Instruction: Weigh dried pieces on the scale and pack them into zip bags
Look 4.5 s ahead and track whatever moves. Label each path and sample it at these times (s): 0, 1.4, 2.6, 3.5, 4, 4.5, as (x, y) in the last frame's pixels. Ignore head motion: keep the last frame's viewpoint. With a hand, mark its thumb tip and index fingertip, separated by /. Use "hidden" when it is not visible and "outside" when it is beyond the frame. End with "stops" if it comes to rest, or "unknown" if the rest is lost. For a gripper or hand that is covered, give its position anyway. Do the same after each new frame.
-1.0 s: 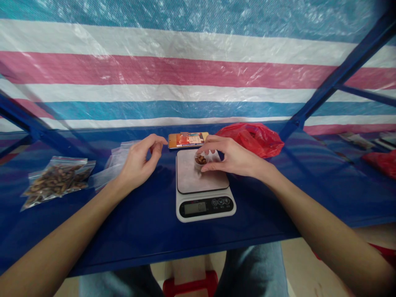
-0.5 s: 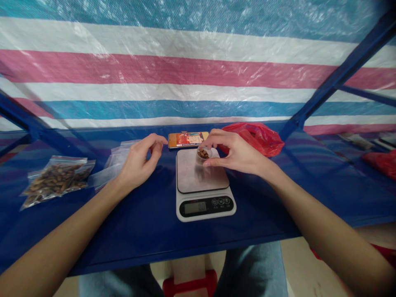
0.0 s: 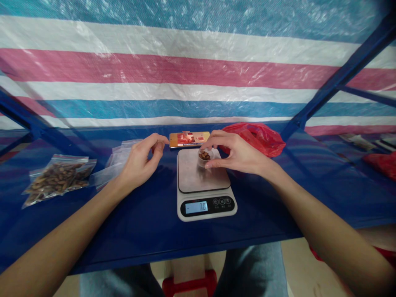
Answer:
left hand: (163, 145)/(169, 145) (162, 145)/(169, 146) (158, 141)/(162, 150) (149, 143)/(150, 152) (143, 138)/(150, 125) (136, 141)/(144, 139)
right hand: (204, 168)/(200, 156) (212, 139)/(208, 142) (211, 142)/(209, 145) (277, 105)/(264, 112) (274, 121)/(261, 123) (248, 138)/(250, 143)

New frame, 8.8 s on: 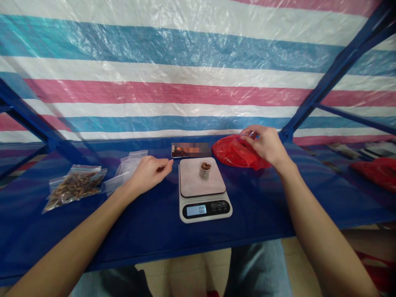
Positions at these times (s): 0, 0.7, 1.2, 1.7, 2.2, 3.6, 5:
left hand: (173, 163)/(158, 175) (169, 163)/(155, 174) (170, 162)/(156, 173) (170, 161)/(157, 173) (169, 161)/(155, 172) (170, 163)/(157, 174) (139, 175)/(136, 170)
right hand: (243, 137)/(241, 137) (206, 160)/(206, 161) (206, 159)/(205, 161) (247, 151)/(242, 152) (234, 152)/(231, 154) (203, 167)/(202, 167) (239, 138)/(238, 148)

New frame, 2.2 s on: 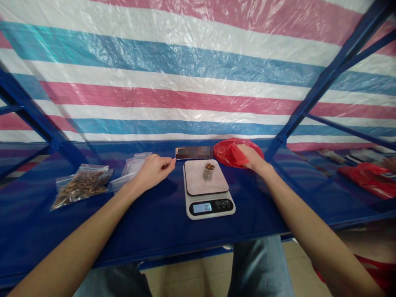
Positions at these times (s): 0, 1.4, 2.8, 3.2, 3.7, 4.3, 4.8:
left hand: (175, 161)/(162, 171) (176, 163)/(163, 173) (145, 174)/(142, 170) (156, 173)/(149, 176) (170, 163)/(167, 165) (172, 172)/(158, 179) (172, 180)/(157, 180)
right hand: (234, 155)/(231, 156) (209, 167)/(207, 166) (240, 140)/(239, 150) (244, 138)/(245, 150) (221, 163)/(237, 171) (229, 208)/(248, 211) (225, 203)/(247, 212)

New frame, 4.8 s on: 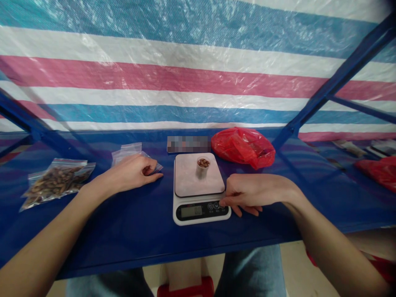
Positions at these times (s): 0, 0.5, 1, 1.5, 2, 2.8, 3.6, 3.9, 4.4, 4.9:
small clear plastic cup: (202, 167) (202, 167) (202, 167) (202, 167) (202, 166) (195, 157) (246, 140) (245, 142) (247, 150) (244, 145)
red plastic bag: (243, 147) (243, 147) (243, 147) (243, 147) (239, 147) (242, 147) (258, 149) (264, 149) stops
left hand: (162, 175)/(145, 176) (158, 174)/(147, 176) (155, 172)/(147, 173) (158, 165)/(152, 170) (208, 175)/(206, 159) (199, 163)/(201, 151) (248, 144)/(250, 137) (239, 144)/(241, 144) (242, 150)/(243, 152) (237, 147)/(238, 150)
right hand: (219, 207)/(245, 218) (219, 206)/(243, 216) (223, 199)/(244, 209) (247, 137)/(247, 142) (251, 143)/(250, 146) (236, 149)/(228, 147) (266, 146)/(254, 150) (265, 141)/(257, 145) (259, 146)/(250, 150) (254, 143)/(242, 144)

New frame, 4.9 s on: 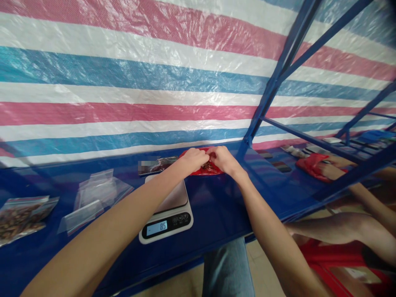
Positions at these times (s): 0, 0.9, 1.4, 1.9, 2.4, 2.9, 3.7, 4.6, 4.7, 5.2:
small clear plastic cup: (207, 160) (200, 164) (196, 162) (197, 162) (197, 162) (200, 161) (195, 164) stops
left hand: (201, 163)/(202, 164) (201, 166)/(201, 161) (193, 161)/(195, 159) (194, 163)/(194, 165) (194, 158)/(195, 160) (196, 160)/(199, 158) (195, 167)/(201, 156) (160, 227)/(176, 225) (160, 228)/(178, 224) (164, 228)/(182, 220)
right hand: (213, 158)/(205, 159) (207, 164)/(203, 165) (198, 168)/(191, 166) (202, 164)/(197, 168) (198, 167)/(195, 165) (201, 163)/(197, 165) (202, 159)/(195, 159) (193, 167)/(192, 165) stops

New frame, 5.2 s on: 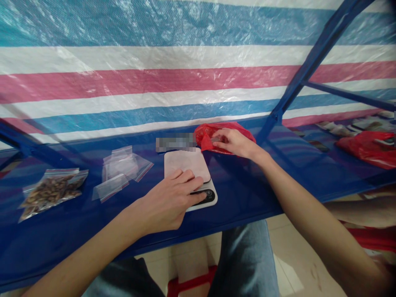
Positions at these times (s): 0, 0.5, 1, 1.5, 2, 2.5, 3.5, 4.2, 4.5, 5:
small clear plastic cup: (218, 140) (217, 140) (218, 139) (219, 135) (220, 136) (218, 138) (227, 121) (175, 146) (175, 153) (175, 152)
left hand: (188, 203)/(206, 197) (179, 175)/(200, 183) (178, 184)/(196, 195) (184, 193)/(202, 199) (183, 194)/(209, 200) (184, 194)/(203, 200) (220, 132)/(219, 126) (181, 154)/(181, 148) (176, 159)/(178, 162) (176, 159)/(175, 162)
right hand: (212, 144)/(211, 142) (213, 143)/(211, 141) (215, 143)/(212, 138) (221, 140)/(214, 133) (219, 141)/(213, 137) (217, 142)/(212, 138) (219, 126)/(225, 120) (221, 141)/(217, 140) (216, 141)/(214, 140) (219, 142)/(215, 144)

